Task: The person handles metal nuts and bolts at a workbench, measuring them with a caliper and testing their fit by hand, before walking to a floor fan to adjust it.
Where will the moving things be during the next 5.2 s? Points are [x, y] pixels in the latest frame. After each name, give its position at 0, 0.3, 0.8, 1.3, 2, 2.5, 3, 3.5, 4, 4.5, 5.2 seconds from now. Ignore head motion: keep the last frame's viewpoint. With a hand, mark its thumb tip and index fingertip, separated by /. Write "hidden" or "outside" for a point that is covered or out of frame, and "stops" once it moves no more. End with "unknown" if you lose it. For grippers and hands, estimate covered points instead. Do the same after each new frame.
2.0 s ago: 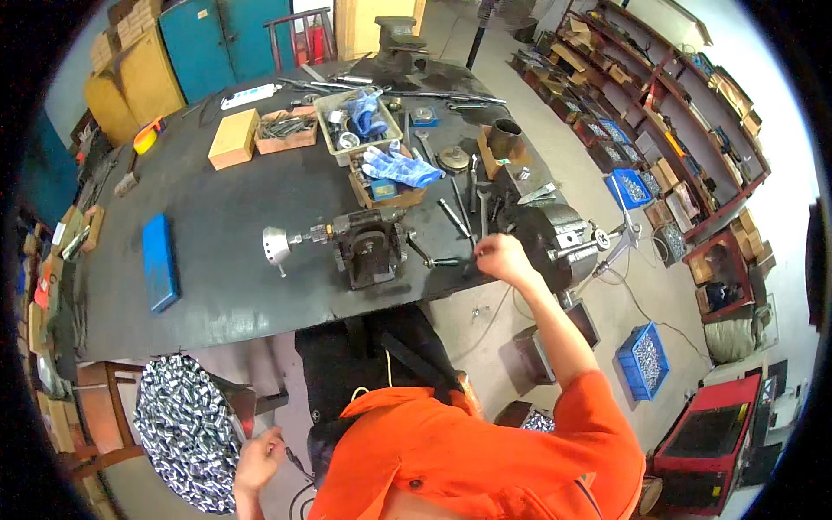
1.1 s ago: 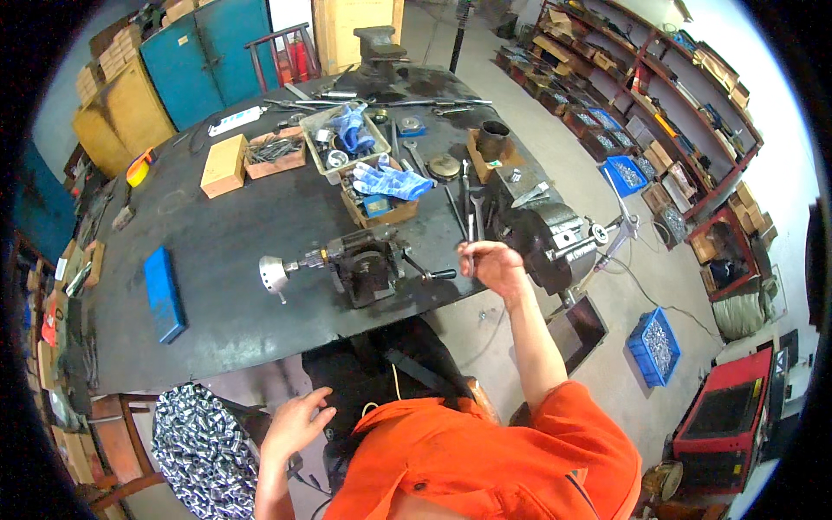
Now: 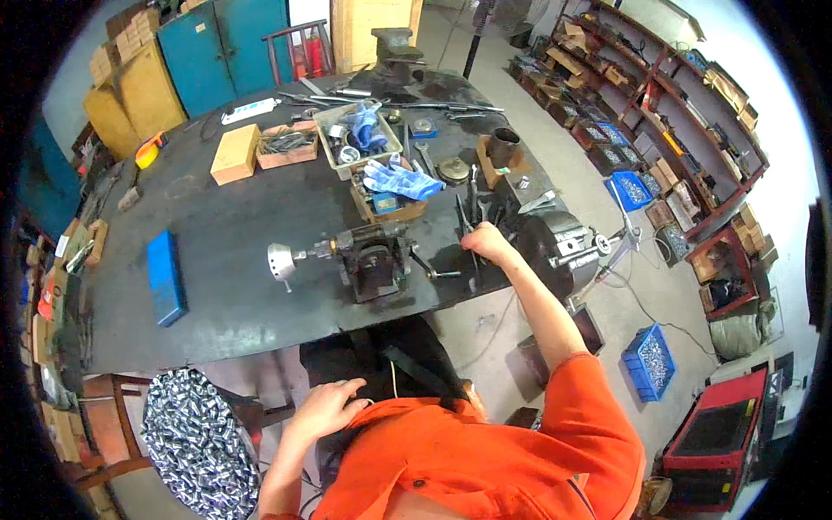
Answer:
long thin metal file: [465, 225] [480, 256] [502, 341] [414, 406] [365, 375] [434, 355] [497, 363] [481, 358] [465, 353] [368, 397] [340, 425]
cylindrical steel plug gauge: [469, 243] [493, 262] [512, 343] [403, 382] [347, 384] [447, 344] [497, 367] [482, 353] [466, 340] [365, 381] [325, 410]
left hand: [367, 404]/[362, 383] [373, 399]/[371, 378] [414, 394]/[413, 377] [389, 390]/[381, 372] [350, 403]/[343, 404] [289, 453]/[290, 446] [348, 457]/[349, 447] [362, 458]/[361, 450] [335, 462]/[330, 453] [295, 507]/[294, 500] [302, 403]/[311, 401]
right hand: [466, 247]/[466, 246] [494, 254]/[483, 261] [517, 356]/[506, 350] [458, 385]/[421, 394] [360, 392]/[371, 394] [459, 350]/[470, 348] [488, 364]/[488, 368] [491, 382]/[493, 384] [461, 349]/[463, 354] [385, 406]/[384, 393] [341, 431]/[337, 420]

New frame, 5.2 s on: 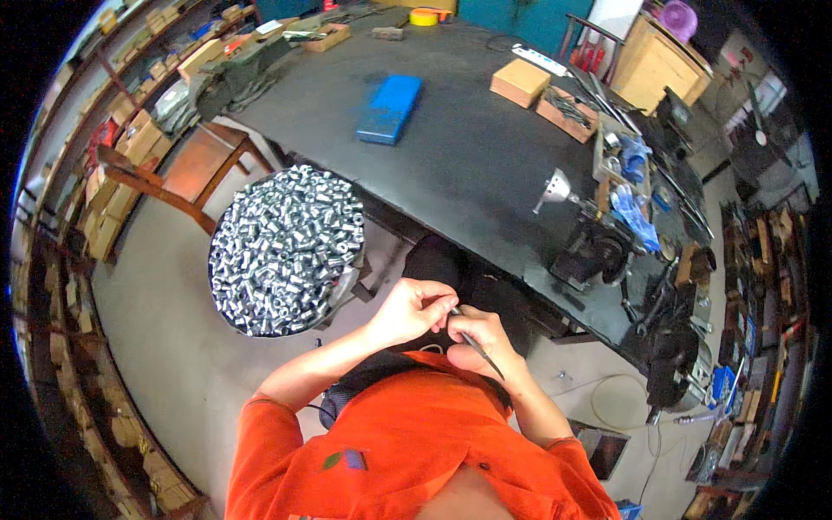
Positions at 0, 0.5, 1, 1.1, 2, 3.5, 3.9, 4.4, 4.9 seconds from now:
long thin metal file: [476, 346] [473, 318] [472, 314] [471, 313] [457, 311] [487, 309] [506, 292] [506, 311] [495, 311]
cylindrical steel plug gauge: [464, 324] [465, 304] [466, 300] [464, 300] [442, 286] [473, 288] [507, 283] [515, 301] [499, 298]
small shiny metal sleeve nut: hidden hidden hidden hidden [422, 266] [420, 260] [434, 233] [469, 151] [443, 89]
left hand: [454, 301]/[459, 306] [322, 220]/[329, 213] [346, 199]/[334, 193] [347, 198]/[338, 192] [419, 266]/[424, 267] [416, 271]/[423, 253] [431, 240]/[436, 225] [449, 176]/[452, 160] [325, 199]/[306, 201]
right hand: [451, 352]/[462, 340] [463, 329]/[472, 324] [464, 327]/[474, 321] [463, 325]/[472, 321] [443, 324]/[455, 314] [471, 322]/[491, 313] [495, 304]/[512, 308] [503, 322]/[514, 327] [489, 322]/[499, 324]

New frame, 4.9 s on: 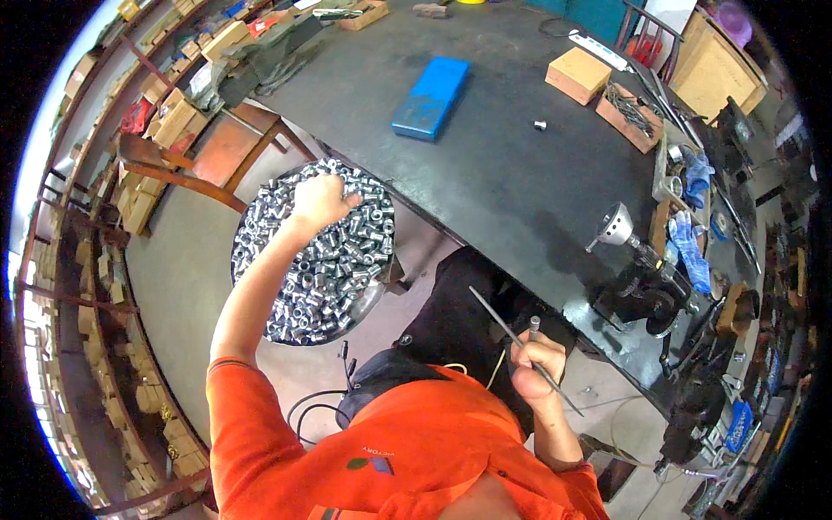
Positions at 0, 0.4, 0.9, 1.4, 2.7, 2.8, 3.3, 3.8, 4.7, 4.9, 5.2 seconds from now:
long thin metal file: [526, 351] [527, 352] [505, 347] [499, 349] [530, 358] [524, 361] [508, 351] [529, 349] [519, 352] stops
cylindrical steel plug gauge: [533, 337] [531, 334] [503, 326] [486, 323] [534, 341] [527, 345] [491, 314] [529, 329] [521, 333] stops
small shiny metal sleeve nut: hidden [353, 196] [485, 272] [510, 283] [471, 275] [473, 277] [498, 297] [521, 179] [501, 76] stops
left hand: [355, 198]/[335, 199] [359, 209]/[356, 200] [445, 286]/[461, 262] [452, 285]/[468, 285] [440, 283]/[442, 271] [438, 283]/[443, 273] [465, 306]/[477, 291] [495, 183]/[499, 167] [334, 202]/[338, 189] [347, 191]/[345, 178] [361, 193]/[357, 185]
right hand: [518, 363]/[528, 366] [519, 366]/[530, 366] [494, 362]/[511, 360] [479, 358]/[496, 351] [514, 377]/[538, 375] [510, 381]/[534, 376] [485, 349]/[500, 345] [511, 362]/[528, 364] [506, 363]/[520, 364] stops

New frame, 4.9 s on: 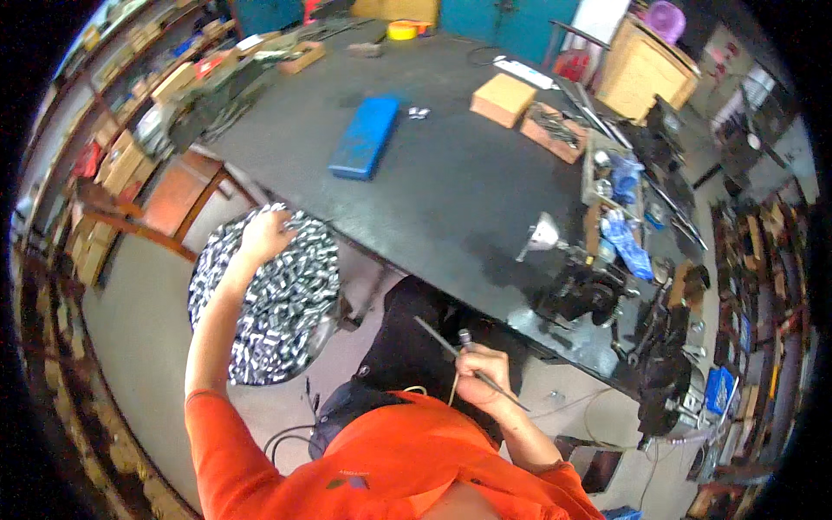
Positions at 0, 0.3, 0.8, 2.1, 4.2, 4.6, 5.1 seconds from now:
long thin metal file: [472, 364] [468, 365] [466, 361] [455, 375] [482, 364] [484, 366] [474, 367]
cylindrical steel plug gauge: [468, 346] [464, 347] [461, 342] [435, 347] [483, 345] [485, 346] [469, 346]
small shiny metal sleeve nut: hidden [296, 229] [309, 232] [416, 331] [395, 131] stops
left hand: [291, 234]/[288, 221] [304, 235]/[299, 228] [315, 243]/[318, 237] [425, 344]/[428, 335] [283, 232]/[283, 225] [286, 239]/[275, 230] [271, 236]/[272, 232]
right hand: [459, 375]/[472, 375] [456, 377]/[469, 376] [454, 374]/[468, 373] [433, 382]/[445, 375] [473, 374]/[485, 376] [471, 374]/[483, 377] [462, 375]/[476, 376]

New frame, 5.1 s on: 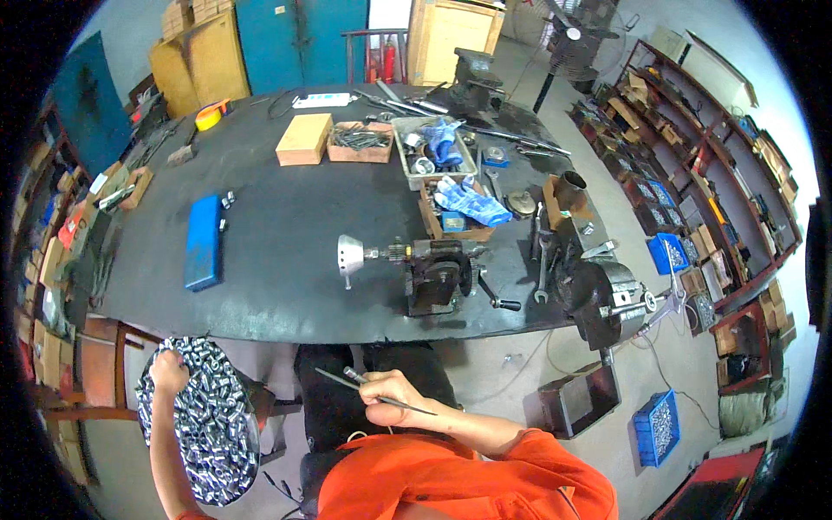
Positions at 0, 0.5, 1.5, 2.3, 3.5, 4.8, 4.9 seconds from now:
long thin metal file: [376, 394] [374, 396] [370, 396] [365, 410] [362, 396] [331, 239] [331, 239]
cylindrical steel plug gauge: [360, 380] [355, 381] [348, 382] [331, 393] [322, 381] [362, 239] [365, 233]
small shiny metal sleeve nut: hidden hidden [279, 360] [318, 385] [315, 368] [258, 241] [261, 213]
left hand: [178, 370]/[177, 366] [178, 356]/[184, 350] [259, 363]/[269, 351] [315, 386]/[317, 378] [313, 377]/[308, 359] [255, 261]/[256, 253] [256, 261]/[255, 251]
right hand: [370, 406]/[382, 401] [367, 415]/[380, 405] [367, 411]/[379, 402] [353, 419]/[358, 409] [340, 405]/[348, 395] [346, 271]/[359, 242] [348, 271]/[358, 242]

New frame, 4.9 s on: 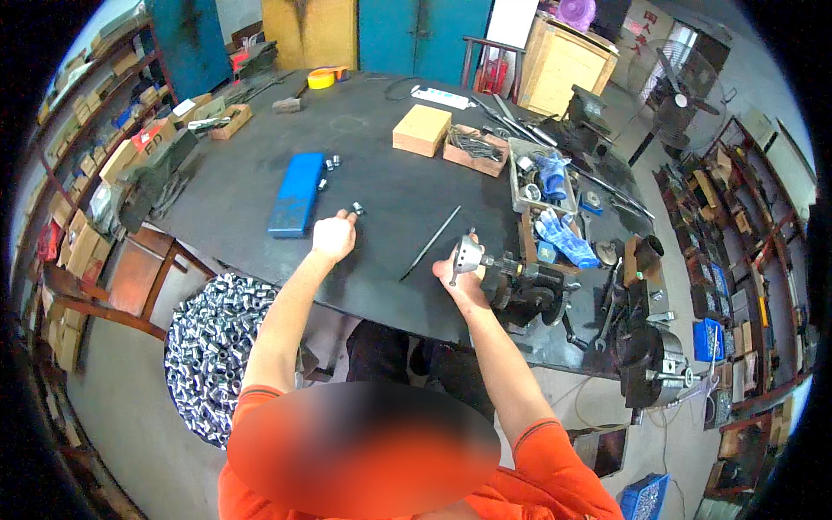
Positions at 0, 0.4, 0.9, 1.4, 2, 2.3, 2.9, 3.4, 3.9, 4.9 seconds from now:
left hand: [351, 229]/[352, 220] [374, 262]/[376, 249] [378, 269]/[378, 259] [350, 274]/[351, 261] [386, 335]/[388, 341] [505, 310]/[498, 315] [608, 337]/[602, 339] [635, 357]/[628, 359] [639, 354]/[633, 357] [687, 374]/[679, 372]
right hand: [439, 269]/[456, 244] [457, 404]/[456, 382] [490, 425]/[495, 408] [523, 427]/[524, 419] unknown

